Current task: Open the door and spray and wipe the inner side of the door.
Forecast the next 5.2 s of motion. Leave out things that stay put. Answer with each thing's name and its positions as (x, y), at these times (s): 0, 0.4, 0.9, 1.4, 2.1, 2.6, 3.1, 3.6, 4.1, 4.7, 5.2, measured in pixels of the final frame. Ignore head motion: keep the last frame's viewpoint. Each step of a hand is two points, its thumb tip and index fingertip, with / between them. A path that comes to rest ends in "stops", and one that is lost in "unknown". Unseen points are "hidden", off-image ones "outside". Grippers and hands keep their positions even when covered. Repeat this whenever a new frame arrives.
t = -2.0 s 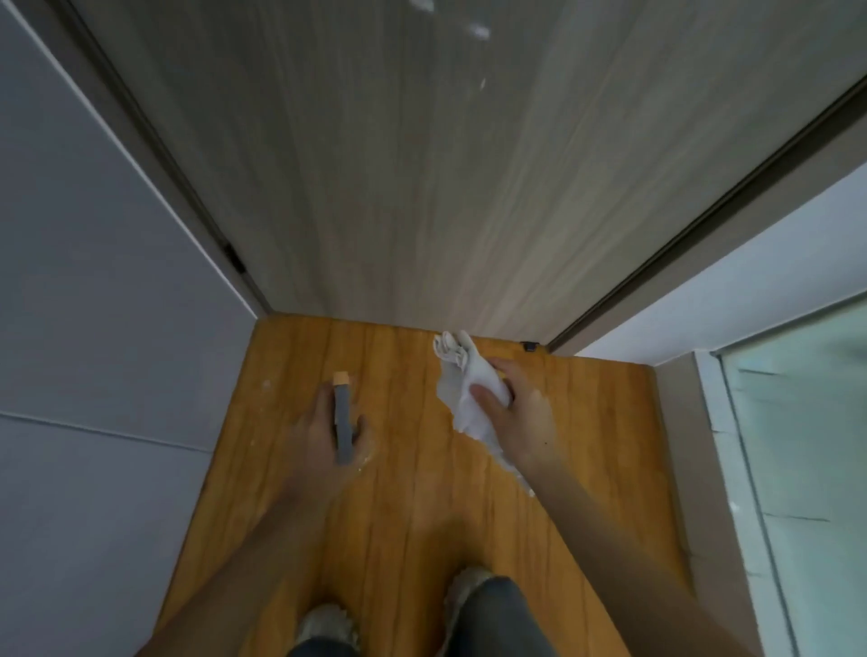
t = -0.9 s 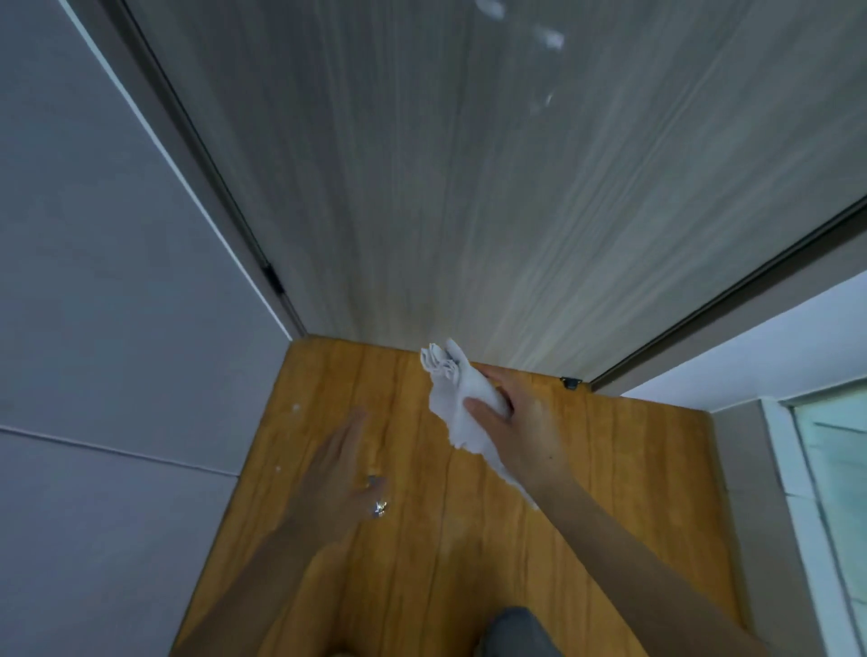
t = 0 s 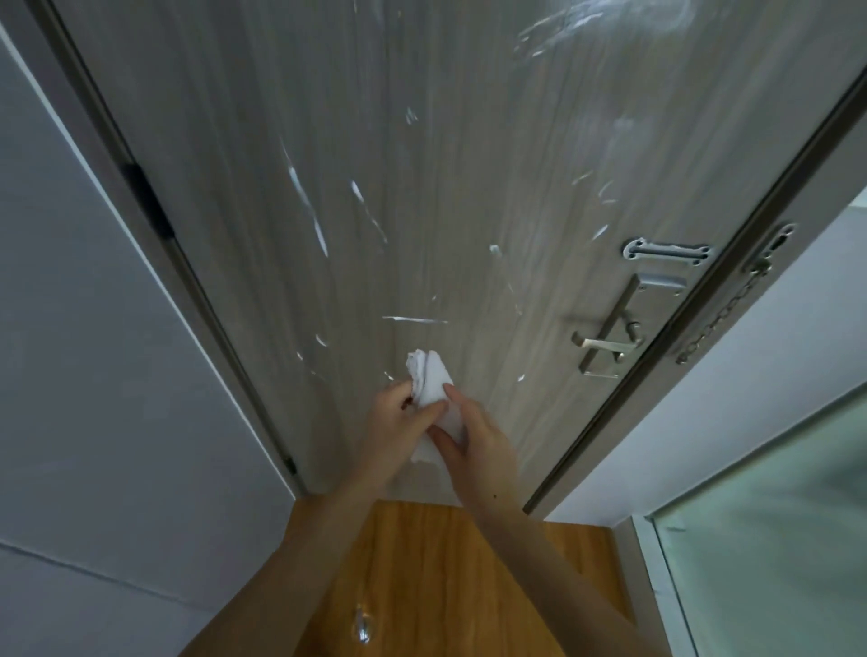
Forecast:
white cleaning cloth: (433, 396) (372, 332) (352, 217) outside outside outside outside outside (277, 69) outside outside
left hand: (449, 399)/(441, 397) (351, 313)/(368, 296) (313, 191)/(321, 171) outside outside outside outside outside outside outside outside
right hand: (430, 422)/(445, 384) (408, 351)/(403, 349) (393, 204)/(399, 200) outside outside outside outside outside (246, 100)/(218, 25) outside outside

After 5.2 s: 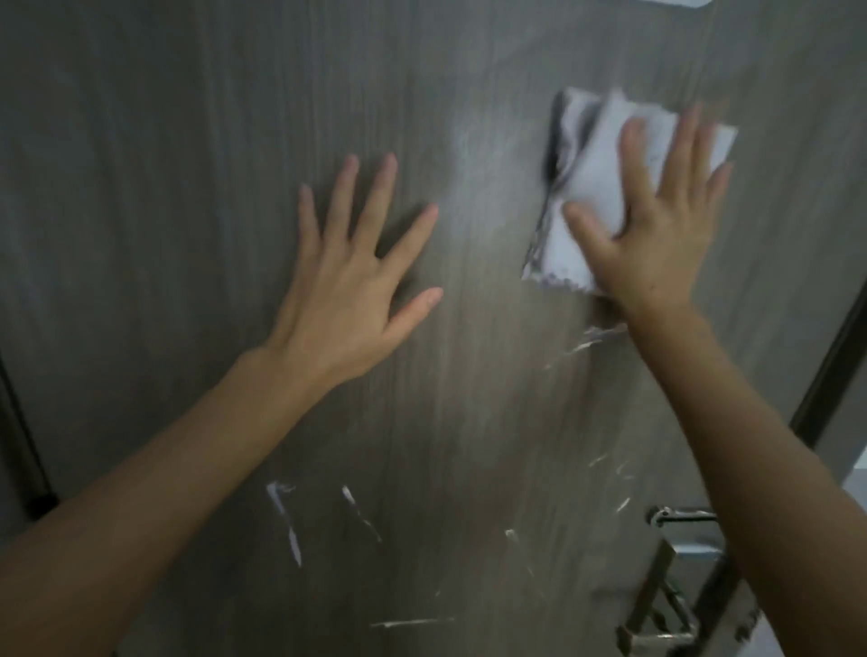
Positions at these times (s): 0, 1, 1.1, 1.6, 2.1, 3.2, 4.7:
white cleaning cloth: (626, 194) (609, 341) (545, 405) (734, 241) (749, 186) (383, 244) (339, 462)
left hand: (436, 285)/(424, 202) (526, 274)/(509, 178) (559, 281)/(549, 192) (552, 273)/(531, 186) (529, 248)/(493, 167) (245, 234)/(210, 146) (238, 427)/(191, 349)
right hand: (572, 194)/(638, 125) (557, 343)/(598, 286) (509, 425)/(517, 368) (687, 233)/(751, 195) (701, 182)/(770, 129) (331, 254)/(342, 183) (306, 466)/(332, 414)

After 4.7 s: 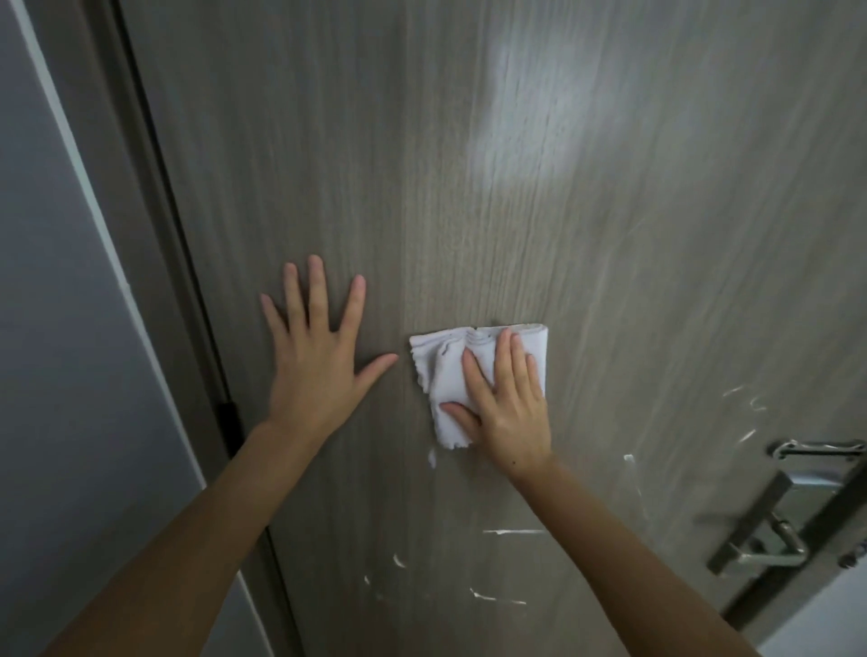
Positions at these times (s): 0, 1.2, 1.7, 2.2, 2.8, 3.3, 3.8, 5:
white cleaning cloth: (481, 383) (620, 253) (670, 335) (641, 452) (689, 415) (847, 214) (530, 498) (498, 582)
left hand: (393, 347)/(351, 273) (391, 349)/(348, 275) (574, 298)/(559, 227) (632, 334)/(613, 272) (645, 359)/(603, 290) (563, 340)/(541, 279) (498, 456)/(471, 407) (480, 568)/(448, 519)
right hand: (449, 387)/(473, 339) (577, 236)/(651, 212) (615, 338)/(650, 288) (605, 465)/(609, 421) (642, 410)/(668, 378) (796, 205)/(841, 167) (512, 508)/(498, 484) (482, 597)/(467, 577)

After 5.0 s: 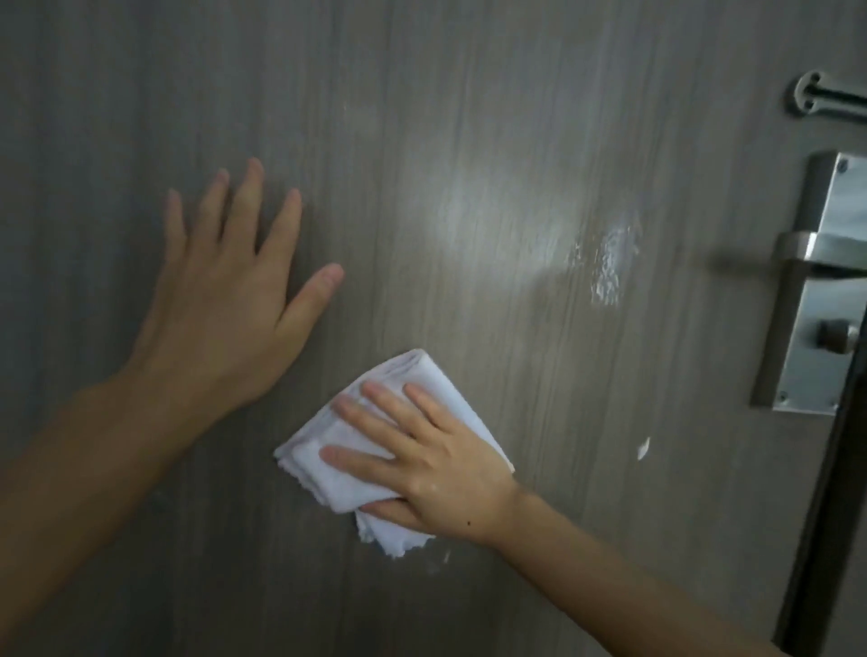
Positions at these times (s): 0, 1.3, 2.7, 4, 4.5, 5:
white cleaning cloth: (394, 451) (419, 499) (600, 470) (267, 341) (214, 269) (180, 312)
left hand: (331, 262)/(284, 195) (298, 350)/(241, 256) (416, 427)/(384, 326) (177, 578)/(74, 514) (175, 587)/(60, 522) (138, 627)/outside
right hand: (361, 489)/(332, 432) (378, 516)/(370, 458) (553, 464)/(577, 409) (192, 345)/(209, 277) (132, 270)/(149, 203) (110, 326)/(110, 257)

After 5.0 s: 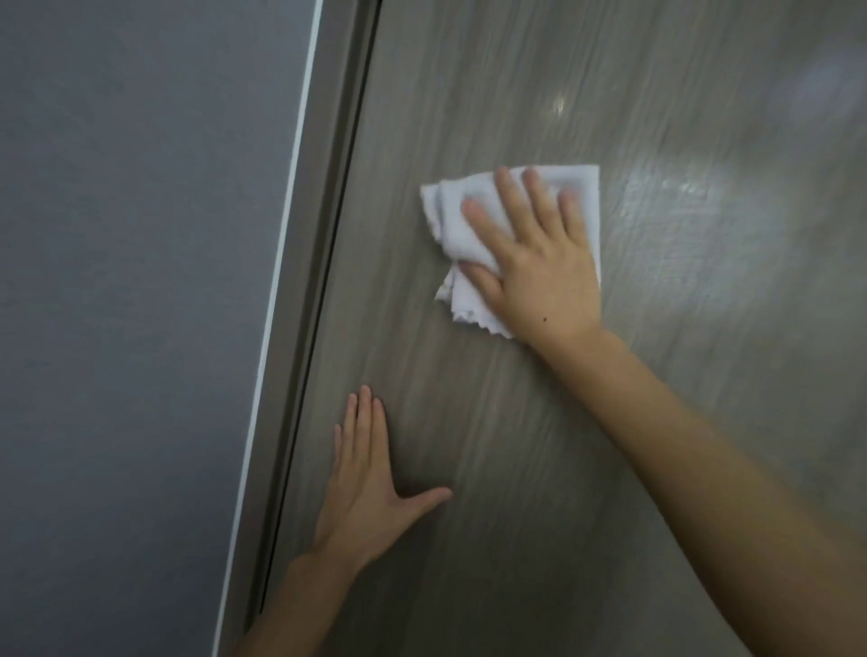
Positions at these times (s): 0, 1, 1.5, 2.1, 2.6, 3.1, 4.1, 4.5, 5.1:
white cleaning cloth: (516, 249) (499, 334) (514, 379) (516, 405) (516, 483) (516, 623) (587, 392) (593, 384) (451, 469)
left hand: (447, 488)/(365, 393) (446, 340)/(417, 285) (478, 345)/(476, 340) (491, 374)/(498, 357) (516, 520)/(521, 508) (493, 503)/(468, 394) (561, 313)/(548, 306) (489, 306)/(463, 276) (389, 334)/(359, 286)
right hand: (467, 253)/(477, 198) (455, 353)/(463, 281) (482, 378)/(489, 318) (570, 384)/(635, 345) (554, 421)/(558, 420) (526, 522)/(524, 498) (616, 341)/(624, 334) (512, 359)/(559, 297) (410, 497)/(387, 431)

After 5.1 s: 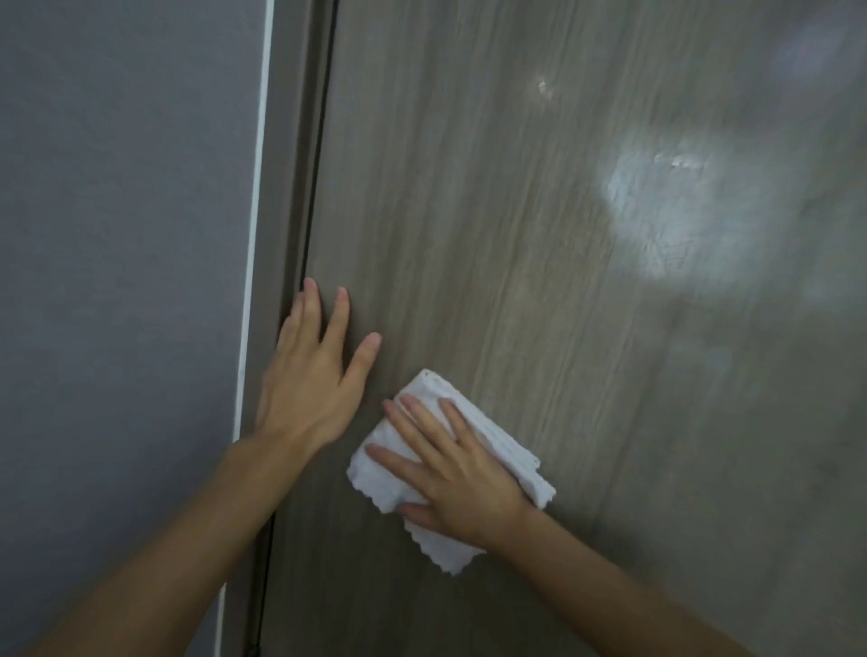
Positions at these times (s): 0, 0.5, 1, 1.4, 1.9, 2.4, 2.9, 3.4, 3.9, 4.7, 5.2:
white cleaning cloth: (447, 469) (509, 341) (759, 305) (514, 531) outside outside outside outside (628, 85) outside outside
left hand: (372, 334)/(339, 284) (384, 335)/(340, 284) (486, 345)/(450, 280) (510, 329)/(467, 262) (575, 262)/(537, 201) outside outside outside outside outside outside
right hand: (406, 500)/(378, 434) (440, 354)/(448, 280) (645, 305)/(692, 224) (474, 550)/(453, 486) (859, 85)/outside (829, 117)/(822, 20) (857, 190)/(851, 126) outside (557, 106)/(551, 14) outside outside

